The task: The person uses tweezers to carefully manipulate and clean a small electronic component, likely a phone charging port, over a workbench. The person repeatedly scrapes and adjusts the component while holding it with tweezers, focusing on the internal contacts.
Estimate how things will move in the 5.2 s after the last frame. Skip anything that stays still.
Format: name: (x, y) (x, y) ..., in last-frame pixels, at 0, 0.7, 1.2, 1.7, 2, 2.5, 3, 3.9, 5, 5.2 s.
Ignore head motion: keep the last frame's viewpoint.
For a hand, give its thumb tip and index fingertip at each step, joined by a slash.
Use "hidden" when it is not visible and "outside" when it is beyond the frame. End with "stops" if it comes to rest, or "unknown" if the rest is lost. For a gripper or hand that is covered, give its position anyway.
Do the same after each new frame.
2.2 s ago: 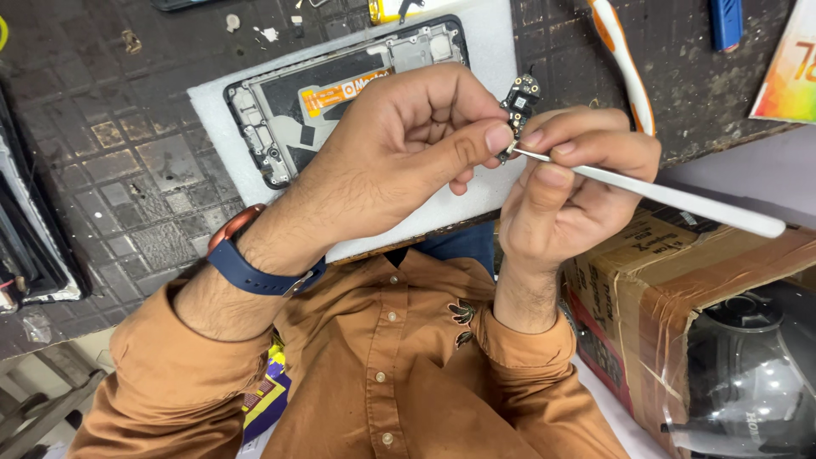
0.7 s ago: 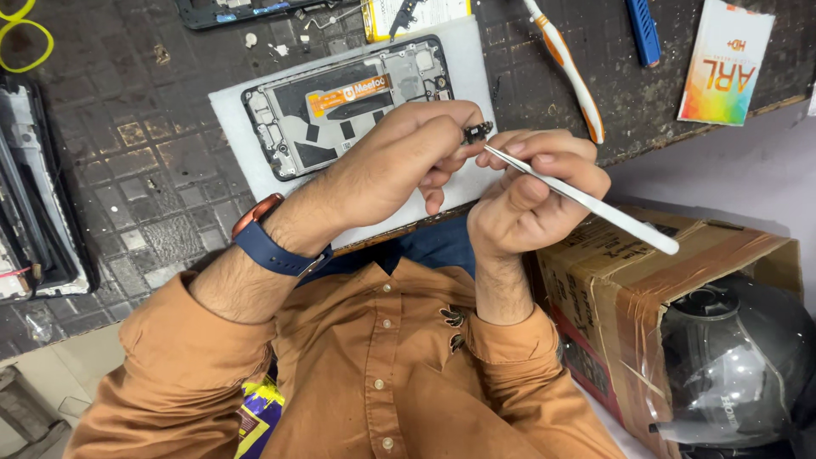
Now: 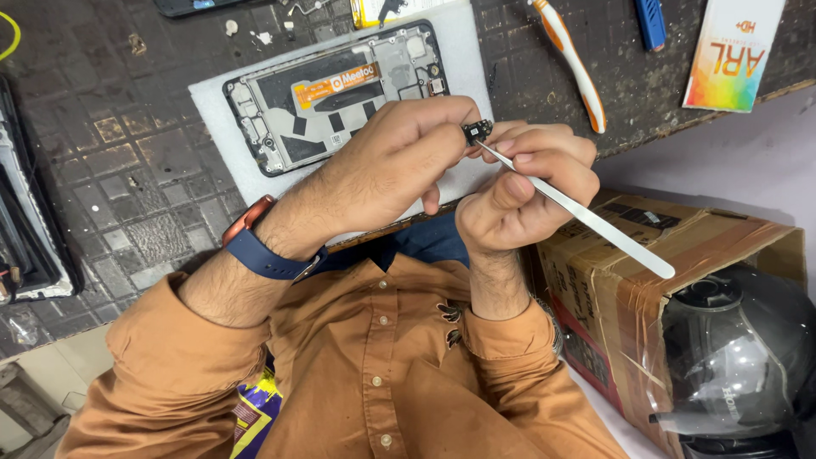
silver metal tweezers: (576, 209) (496, 235) (546, 232) (525, 239) (545, 234) (567, 238) (526, 250) (569, 245) stops
small black charging port circuit board: (476, 131) (478, 124) (480, 125) (479, 131) (485, 131) (484, 147) (482, 145) (481, 160) (490, 157) (490, 157)
left hand: (463, 130)/(460, 165) (465, 147)/(445, 146) (463, 155)/(459, 131) (471, 139)/(458, 142) (473, 139)/(466, 139) (464, 142)/(454, 165) (463, 145)/(453, 156) (459, 158)/(467, 160) (470, 158)/(458, 169) (471, 159)/(461, 172)
right hand: (515, 185)/(529, 153) (474, 170)/(483, 164) (507, 195)/(529, 170) (493, 190)/(514, 173) (507, 188)/(527, 170) (513, 199)/(531, 182) (479, 191)/(502, 177) (521, 235)/(540, 204) (520, 218)/(545, 200) (513, 211)/(539, 196)

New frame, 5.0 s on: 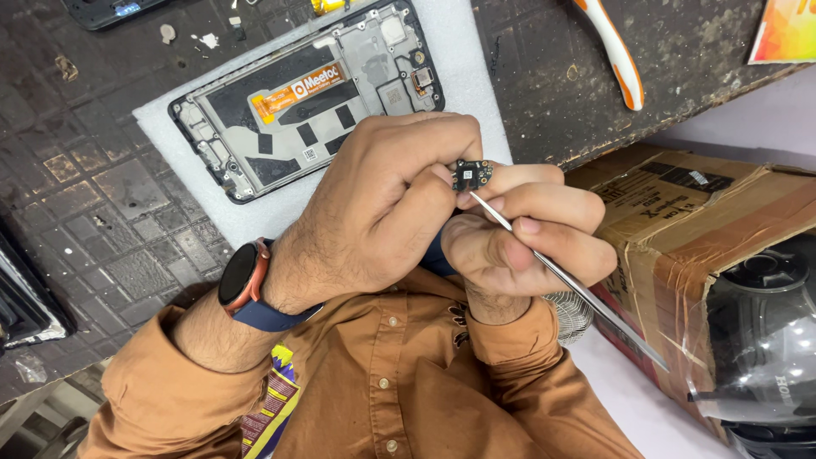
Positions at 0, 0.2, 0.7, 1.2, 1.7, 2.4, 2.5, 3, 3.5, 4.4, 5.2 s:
silver metal tweezers: (569, 280) (567, 279) (500, 291) (607, 231) (597, 206) (601, 207) (601, 207) (583, 231) (520, 286) (635, 228) (605, 273)
small black charging port circuit board: (471, 175) (470, 174) (471, 160) (493, 144) (485, 120) (480, 115) (479, 115) (463, 126) (487, 148) (455, 110) (460, 126)
left hand: (446, 180)/(434, 189) (446, 180)/(438, 193) (444, 171)/(439, 177) (476, 164)/(470, 153) (472, 143)/(476, 109) (470, 140)/(467, 100) (470, 137)/(467, 101) (454, 140)/(468, 135) (472, 156)/(496, 152) (435, 122)/(459, 154) (446, 134)/(466, 158)
right hand: (507, 253)/(541, 222) (499, 245)/(534, 216) (445, 204)/(491, 208) (577, 215)/(570, 179) (566, 194)/(582, 152) (542, 190)/(553, 156) (537, 188)/(551, 155) (492, 200)/(513, 171) (508, 224)/(529, 225) (530, 198)/(543, 164) (517, 226)/(562, 199)

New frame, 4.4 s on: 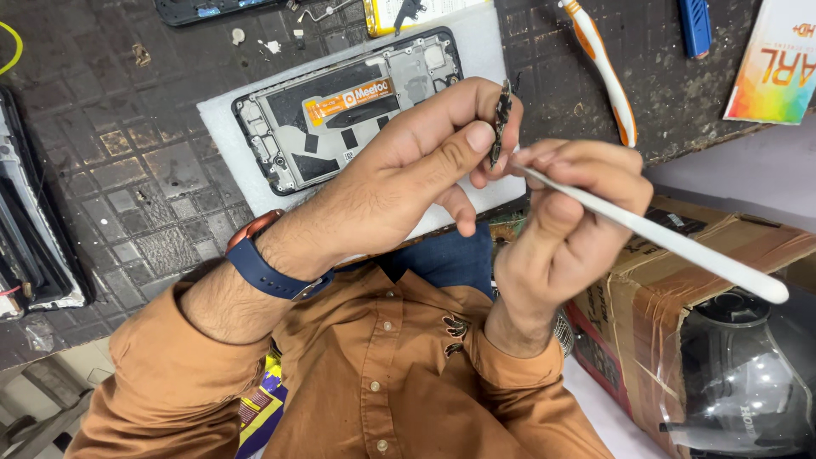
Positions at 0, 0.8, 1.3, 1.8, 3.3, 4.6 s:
silver metal tweezers: (650, 229) (624, 266) (584, 230) (554, 204) (606, 182) (541, 206)
small black charging port circuit board: (501, 121) (501, 136) (554, 150) (542, 178) (568, 148) (551, 156)
left hand: (486, 128)/(498, 161) (492, 140)/(501, 166) (509, 167)/(533, 145) (503, 194)/(523, 161) (391, 113)/(422, 101) (427, 100)/(435, 116)
right hand: (563, 198)/(570, 175) (550, 221)/(587, 204) (539, 160)/(576, 142) (520, 173)/(540, 170) (583, 165)/(601, 161) (556, 173)/(568, 156)

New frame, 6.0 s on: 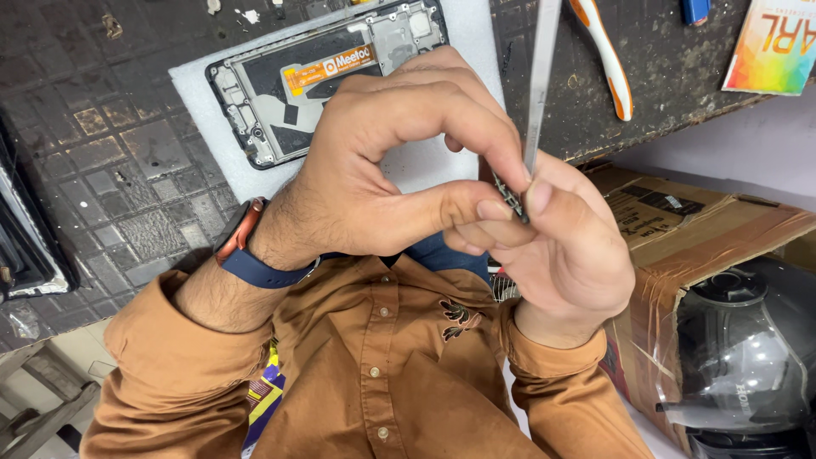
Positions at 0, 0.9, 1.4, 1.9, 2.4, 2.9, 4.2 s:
silver metal tweezers: (539, 89) (636, 158) (637, 116) (638, 109) (606, 64) (567, 97) (502, 114)
small black charging port circuit board: (510, 198) (507, 249) (500, 244) (518, 232) (503, 228) (470, 208) (412, 165)
left hand: (510, 214)/(499, 180) (510, 249)/(501, 215) (506, 240)/(495, 204) (521, 245)/(513, 217) (508, 245)/(508, 223) (480, 219)/(485, 196) (452, 162)/(447, 138)
right hand: (546, 184)/(473, 163) (583, 156)/(579, 139) (557, 126)/(551, 113) (553, 127)/(547, 115) (540, 82)/(527, 74) (492, 101)/(495, 97) (462, 110)/(471, 98)

